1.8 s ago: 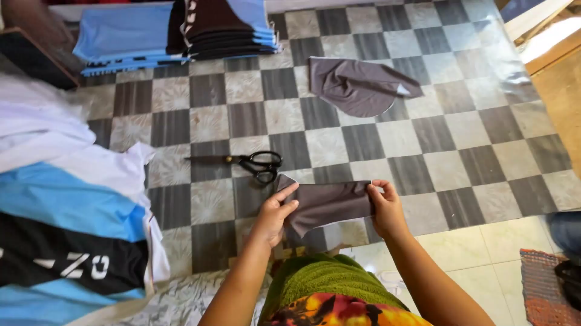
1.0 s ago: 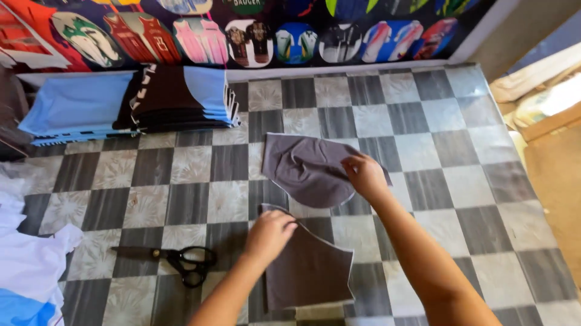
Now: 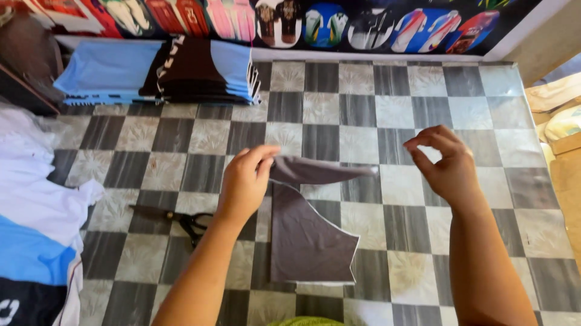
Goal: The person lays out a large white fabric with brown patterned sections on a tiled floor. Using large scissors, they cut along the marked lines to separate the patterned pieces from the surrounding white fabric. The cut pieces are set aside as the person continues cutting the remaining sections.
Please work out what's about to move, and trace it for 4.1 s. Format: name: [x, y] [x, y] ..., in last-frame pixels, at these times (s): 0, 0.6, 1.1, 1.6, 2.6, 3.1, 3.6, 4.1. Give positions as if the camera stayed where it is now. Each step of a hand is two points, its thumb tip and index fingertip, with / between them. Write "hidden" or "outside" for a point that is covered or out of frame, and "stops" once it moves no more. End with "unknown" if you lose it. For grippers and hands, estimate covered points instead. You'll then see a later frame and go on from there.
brown fabric sleeve piece: [318, 170] [311, 193] [352, 200] [345, 197] [328, 209] [314, 195] [319, 239] [318, 248]
left hand: [268, 161]/[277, 149] [282, 172]/[312, 163] [314, 219]/[316, 215] [320, 244]/[320, 235] [311, 203]/[313, 203] [283, 193]/[269, 162] [286, 247]/[283, 219] [285, 253]/[285, 224]
right hand: [413, 149]/[407, 146] [330, 214]/[333, 199] [371, 240]/[374, 232] [359, 219]/[362, 221] [351, 183]/[350, 186] [368, 182]/[364, 188] [344, 247]/[360, 228] [346, 268]/[345, 244]

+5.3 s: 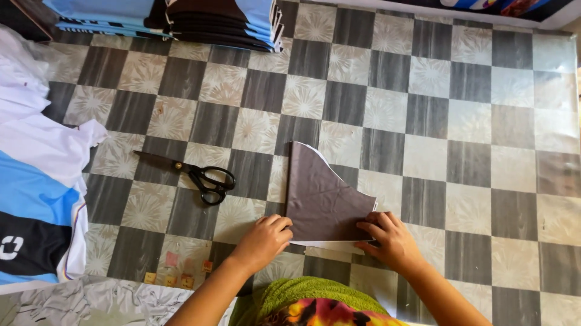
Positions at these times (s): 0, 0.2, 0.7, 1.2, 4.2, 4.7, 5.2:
brown fabric sleeve piece: [323, 201] [325, 203] [325, 200] [322, 189] hidden hidden [314, 37]
large white fabric with brown panels: hidden hidden hidden hidden outside [278, 101] [381, 216]
left hand: [284, 244]/[288, 239] [288, 239]/[291, 236] [293, 231]/[283, 230] [302, 191]/[307, 170] unknown
right hand: [356, 243]/[359, 224] [362, 235]/[364, 232] [300, 252]/[304, 229] [354, 202]/[347, 183] unknown

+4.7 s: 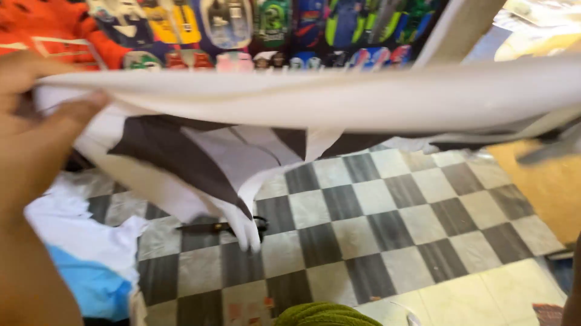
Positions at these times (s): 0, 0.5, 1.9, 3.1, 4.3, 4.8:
large black scissors: [222, 226] [222, 226] [222, 226] [154, 213] hidden [352, 306]
large white fabric with brown panels: [318, 118] [382, 214] [388, 202] [388, 203] [374, 216] [374, 216]
left hand: [102, 95]/[90, 78] [210, 139]/[212, 134] [273, 215]/[261, 194] [136, 234]/[144, 214] [276, 263]/[279, 261] [262, 244]/[252, 219]

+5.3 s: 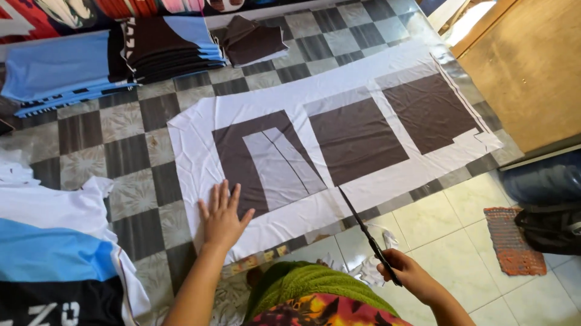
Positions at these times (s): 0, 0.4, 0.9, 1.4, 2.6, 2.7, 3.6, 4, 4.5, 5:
large black scissors: [370, 239] [390, 264] [383, 251] [370, 250] [347, 220] [346, 219] [339, 206] [333, 193] [329, 183] [327, 178]
left hand: [253, 211]/[238, 184] [324, 231]/[322, 219] [339, 220]/[339, 218] [335, 220]/[336, 220] [334, 223]/[334, 220] stops
right hand: [376, 266]/[374, 263] [416, 285]/[398, 277] [395, 268]/[383, 273] [374, 270]/[380, 278] [357, 238]/[357, 247] [357, 239]/[360, 248] [349, 223]/[353, 232] [342, 206]/[345, 219] [337, 195]/[342, 208] [334, 193]/[338, 204]

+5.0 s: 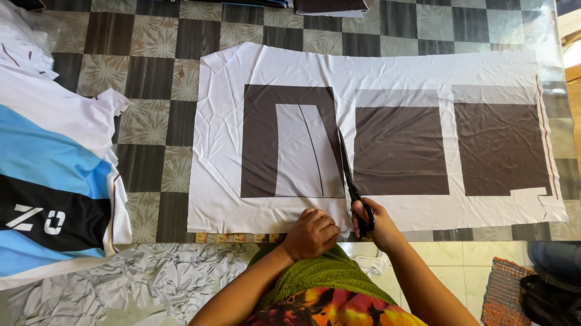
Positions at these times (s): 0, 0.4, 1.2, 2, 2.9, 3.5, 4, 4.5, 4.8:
large black scissors: [351, 186] [349, 179] [348, 165] [344, 148] [343, 127] [342, 112] [339, 93] [341, 86] [370, 135]
left hand: [341, 233]/[335, 231] [342, 232]/[335, 231] [341, 234]/[336, 233] [337, 236]/[336, 233] [338, 235]/[336, 236] [339, 237]/[339, 234] [339, 236]/[338, 233] [340, 235]/[340, 235] [320, 224]/[319, 213]
right hand: [352, 201]/[352, 213] [347, 192]/[350, 204] [346, 177]/[346, 189] [347, 159]/[346, 174] [348, 134]/[344, 152] [345, 118]/[343, 136] [344, 97]/[340, 118] [341, 89]/[342, 105] [376, 154]/[380, 157]

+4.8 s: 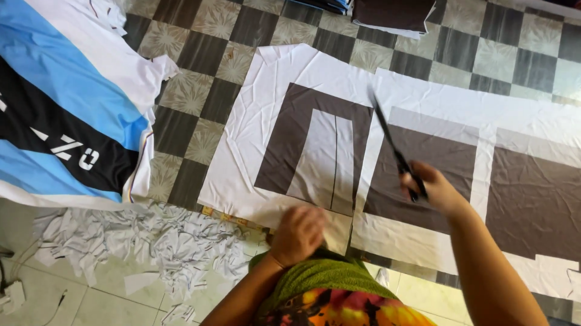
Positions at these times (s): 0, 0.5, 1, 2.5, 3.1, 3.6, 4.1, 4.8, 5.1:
large black scissors: [398, 156] [395, 240] [403, 261] [363, 266] [363, 267] [355, 264] [348, 259] [346, 256] [337, 246]
white fabric section with brown and grey panel: [304, 149] [289, 152] [291, 158] [297, 168] stops
left hand: [325, 229]/[326, 219] [248, 202]/[224, 171] [308, 246]/[283, 238] [312, 250]/[307, 247] stops
right hand: [399, 175]/[402, 179] [405, 265]/[405, 266] [434, 278]/[434, 279] [384, 280]/[387, 283] [383, 285]/[388, 285] [374, 280]/[380, 281] [365, 274]/[366, 276] [364, 272]/[366, 271] [348, 257]/[356, 262]

